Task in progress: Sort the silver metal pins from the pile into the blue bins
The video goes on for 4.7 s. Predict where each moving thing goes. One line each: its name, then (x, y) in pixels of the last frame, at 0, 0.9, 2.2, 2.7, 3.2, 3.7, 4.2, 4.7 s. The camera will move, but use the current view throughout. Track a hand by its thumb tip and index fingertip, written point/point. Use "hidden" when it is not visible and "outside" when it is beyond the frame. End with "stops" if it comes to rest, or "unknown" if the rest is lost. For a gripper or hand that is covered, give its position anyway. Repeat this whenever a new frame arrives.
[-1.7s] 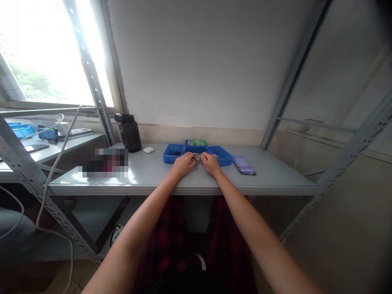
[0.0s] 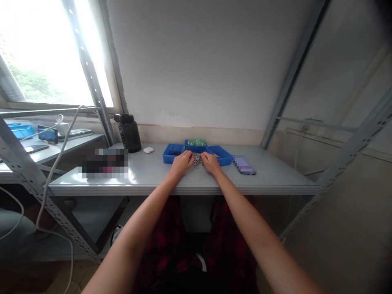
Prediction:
right hand: (202, 155)/(200, 160) (202, 154)/(199, 156) (199, 155)/(197, 158) (197, 159)/(195, 160) (199, 156)/(197, 157) (194, 160)/(192, 160) (193, 160)/(190, 162) (199, 154)/(197, 157)

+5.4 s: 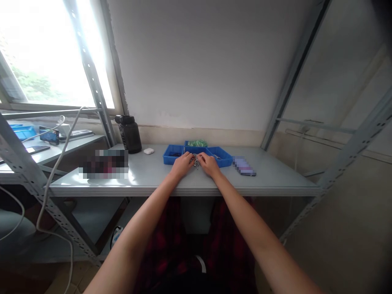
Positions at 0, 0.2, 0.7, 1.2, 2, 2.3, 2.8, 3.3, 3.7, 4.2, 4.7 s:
right hand: (197, 157)/(196, 158) (195, 159)/(193, 159) (200, 159)/(196, 157) (199, 157)/(197, 159) (197, 159)/(196, 161) (204, 153)/(204, 149) (205, 154)/(211, 144) (205, 154)/(210, 145) (205, 155)/(210, 145) (205, 155)/(208, 147) (199, 162)/(196, 162)

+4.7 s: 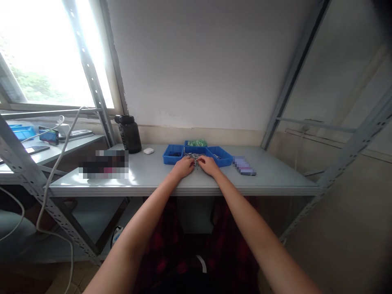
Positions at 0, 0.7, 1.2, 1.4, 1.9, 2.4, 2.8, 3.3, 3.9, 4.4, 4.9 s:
left hand: (192, 165)/(194, 165) (192, 166)/(195, 166) (191, 166)/(195, 166) (191, 165)/(195, 165) (193, 159)/(196, 161) (197, 160)/(198, 158) (196, 160)/(197, 159) stops
right hand: (199, 161)/(196, 162) (198, 162)/(195, 163) (199, 162)/(195, 163) (198, 162)/(195, 163) (196, 163)/(194, 159) (197, 161)/(194, 160) (197, 159)/(194, 158) (199, 158)/(196, 155) (198, 159)/(193, 157) (197, 160)/(192, 154) (200, 159)/(195, 157)

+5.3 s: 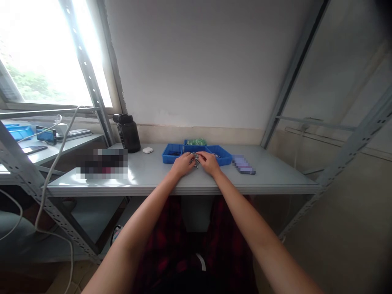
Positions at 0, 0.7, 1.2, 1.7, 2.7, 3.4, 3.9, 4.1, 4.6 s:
right hand: (199, 156)/(195, 154) (198, 159)/(197, 157) (197, 159)/(195, 159) (198, 158)/(197, 159) (199, 158)/(197, 157) (195, 160)/(195, 162) (197, 158)/(197, 159) (197, 158)/(196, 161) (196, 157)/(197, 163)

